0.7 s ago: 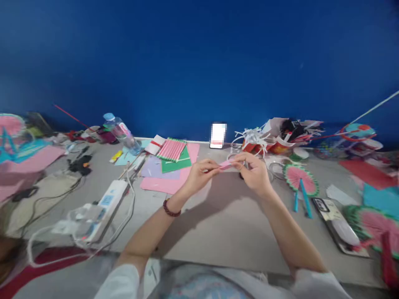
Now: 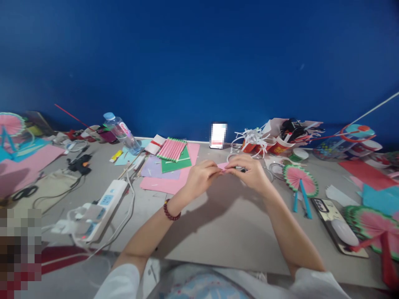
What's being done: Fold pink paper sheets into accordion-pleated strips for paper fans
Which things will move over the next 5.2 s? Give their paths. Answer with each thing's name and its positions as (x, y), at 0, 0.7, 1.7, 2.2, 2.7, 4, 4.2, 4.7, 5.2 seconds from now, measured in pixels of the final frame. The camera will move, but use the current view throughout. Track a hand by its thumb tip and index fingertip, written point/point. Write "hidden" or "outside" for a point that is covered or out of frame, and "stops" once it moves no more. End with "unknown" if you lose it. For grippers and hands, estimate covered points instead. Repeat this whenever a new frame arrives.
pink paper sheet with green edges: (223, 167) (223, 170) (219, 174) (217, 177) (215, 178) (222, 170) (221, 170) (216, 168) (218, 164)
left hand: (223, 173)/(223, 174) (218, 169)/(217, 173) (218, 168)/(218, 172) (213, 162)/(213, 161) (215, 167)/(218, 158) (218, 172)/(222, 172) stops
right hand: (225, 170)/(226, 171) (230, 166)/(228, 169) (224, 167)/(224, 172) (229, 166)/(229, 171) (223, 171)/(222, 172) (221, 169)/(217, 169) (221, 169)/(217, 171) (221, 169)/(217, 168) (223, 173)/(221, 172)

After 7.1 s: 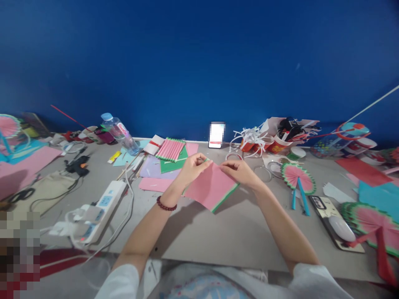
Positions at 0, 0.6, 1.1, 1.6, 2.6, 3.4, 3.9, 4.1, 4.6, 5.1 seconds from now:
pink paper sheet with green edges: (211, 187) (215, 178) (218, 180) (218, 180) (217, 181) (215, 170) (216, 173) (218, 174) (216, 177) (214, 177)
left hand: (213, 161)/(206, 164) (204, 159)/(199, 162) (205, 164)/(202, 165) (206, 166)/(208, 163) (203, 164)/(206, 164) (206, 154)/(209, 154) (205, 153)/(206, 153) (206, 156)/(204, 160) (205, 162)/(203, 164) (202, 159)/(199, 166)
right hand: (221, 168)/(219, 171) (230, 163)/(227, 163) (231, 162)/(229, 159) (231, 162)/(226, 162) (229, 165)/(225, 163) (231, 159)/(228, 153) (233, 157)/(230, 157) (231, 157)/(229, 157) (227, 161)/(225, 160) (226, 162)/(225, 161)

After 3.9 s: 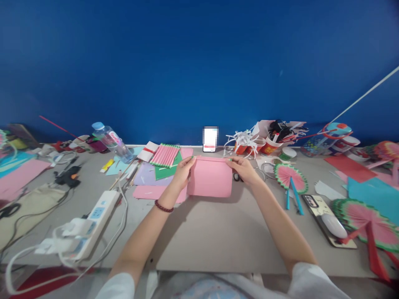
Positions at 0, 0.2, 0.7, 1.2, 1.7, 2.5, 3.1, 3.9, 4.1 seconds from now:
pink paper sheet with green edges: (210, 178) (212, 179) (210, 181) (209, 182) (209, 182) (209, 183) (210, 184) (210, 188) (211, 189)
left hand: (198, 158)/(199, 159) (199, 161)/(198, 166) (199, 167)/(198, 169) (196, 164)/(194, 171) (197, 166)/(196, 172) (198, 166)/(197, 172) (199, 167)/(198, 171) (204, 172)/(204, 170) (204, 172)/(205, 170)
right hand: (226, 161)/(223, 161) (224, 161)/(223, 161) (221, 165)/(219, 164) (220, 166)/(219, 165) (221, 166)/(218, 166) (222, 166)/(220, 167) (220, 167)/(218, 168) (216, 171)/(214, 170) (215, 170)/(215, 171)

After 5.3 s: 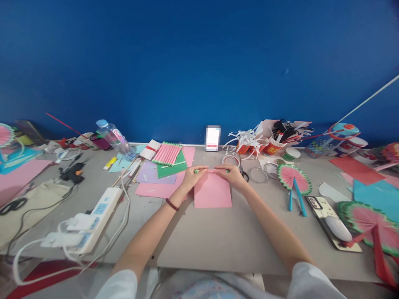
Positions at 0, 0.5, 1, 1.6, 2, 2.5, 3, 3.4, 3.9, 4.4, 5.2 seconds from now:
pink paper sheet with green edges: (213, 189) (215, 191) (210, 185) (211, 184) (210, 184) (208, 174) (204, 158) (208, 160) (219, 175) (221, 176) (212, 164)
left hand: (207, 170)/(208, 168) (211, 173)/(211, 169) (204, 168)/(205, 167) (201, 167)/(202, 164) (200, 168)/(200, 164) (197, 160)/(195, 156) (208, 163)/(207, 170) (208, 165)/(205, 174) (209, 178)/(208, 188) (208, 175)/(210, 179) (208, 164)/(206, 161)
right hand: (216, 172)/(215, 169) (215, 170)/(215, 173) (219, 168)/(218, 167) (222, 167)/(223, 169) (222, 166)/(223, 167) (225, 162)/(222, 164) (212, 175)/(210, 173) (224, 165)/(219, 161) (232, 167)/(224, 164) (236, 170)/(233, 173) (213, 180)/(210, 165)

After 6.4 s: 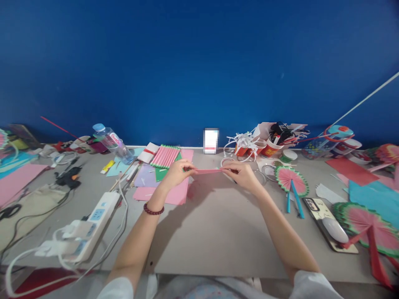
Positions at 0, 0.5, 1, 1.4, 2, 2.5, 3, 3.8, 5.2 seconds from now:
pink paper sheet with green edges: (208, 172) (209, 169) (208, 158) (208, 171) stops
left hand: (199, 171)/(197, 171) (196, 171)/(197, 171) (193, 167)/(195, 170) (199, 186)/(202, 185) (207, 182)/(209, 183) stops
right hand: (223, 170)/(220, 170) (225, 167)/(222, 169) (223, 170)/(219, 169) (222, 185)/(221, 186) (222, 181)/(219, 182) (222, 180)/(220, 182) (222, 185)/(221, 187) (223, 181)/(221, 183) (222, 182)/(221, 183)

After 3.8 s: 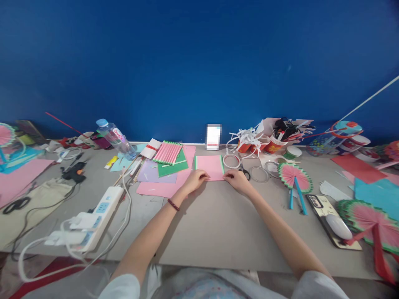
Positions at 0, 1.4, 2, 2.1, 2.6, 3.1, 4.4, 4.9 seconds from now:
left hand: (210, 178)/(210, 179) (209, 180)/(209, 181) (203, 179)/(202, 181) (204, 180)/(201, 181) (200, 178)/(201, 178) (198, 179)/(200, 180) (207, 192)/(206, 180) (206, 192)/(206, 185)
right hand: (225, 177)/(223, 179) (225, 178)/(223, 179) (225, 179)/(222, 180) (225, 178)/(222, 180) (225, 178)/(222, 180) (225, 178)/(222, 180) (223, 190)/(216, 181) (223, 190)/(218, 181)

